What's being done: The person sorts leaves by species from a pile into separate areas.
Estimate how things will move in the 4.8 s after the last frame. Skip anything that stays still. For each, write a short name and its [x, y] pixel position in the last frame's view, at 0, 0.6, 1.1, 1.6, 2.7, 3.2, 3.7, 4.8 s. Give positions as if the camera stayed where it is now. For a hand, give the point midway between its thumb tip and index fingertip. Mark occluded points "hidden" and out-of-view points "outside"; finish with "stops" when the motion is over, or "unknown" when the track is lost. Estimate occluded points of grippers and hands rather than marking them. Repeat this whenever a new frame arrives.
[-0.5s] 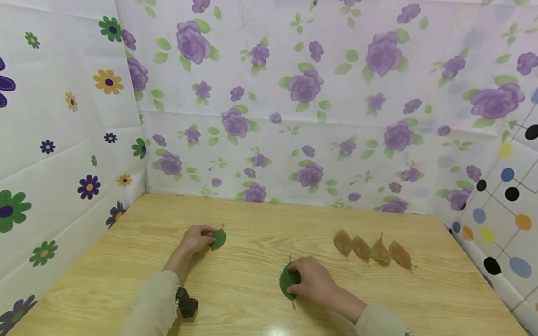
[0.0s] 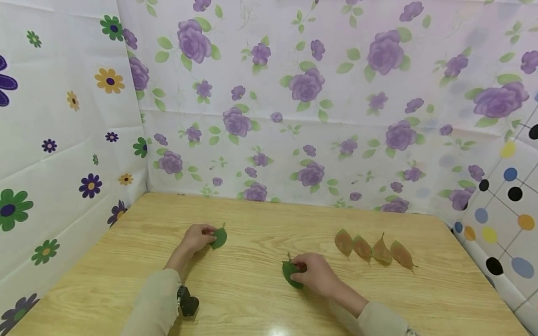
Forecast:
green leaf: [292, 273] [289, 262] [275, 247] [255, 241] [235, 239] stops
right hand: [286, 271] [289, 253] [276, 243] [257, 234] [241, 236] [240, 236] [240, 236] [265, 242]

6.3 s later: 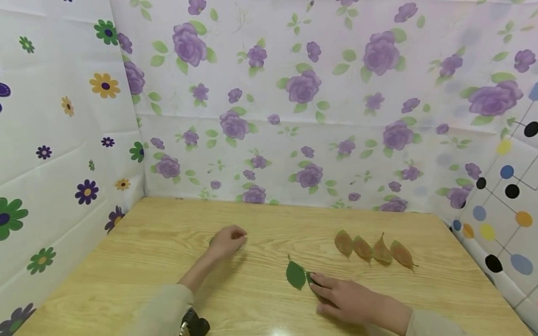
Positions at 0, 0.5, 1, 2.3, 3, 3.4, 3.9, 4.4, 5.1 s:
green leaf: [296, 274] [296, 274] [298, 274] [294, 272] [291, 269] [284, 260] [259, 241] [249, 244] [247, 245]
left hand: [244, 236] [283, 261] [290, 266] [288, 264] [285, 260] [278, 251] [253, 235] [243, 237] [242, 240]
right hand: [309, 293] [309, 293] [309, 293] [308, 292] [308, 290] [309, 287] [310, 287] [310, 283] [311, 279]

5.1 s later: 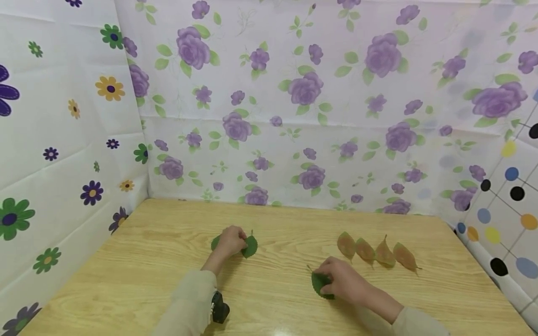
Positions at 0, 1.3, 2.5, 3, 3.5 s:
green leaf: [322, 285] [304, 260] [269, 245] stops
right hand: [313, 281] [301, 247] [269, 236] stops

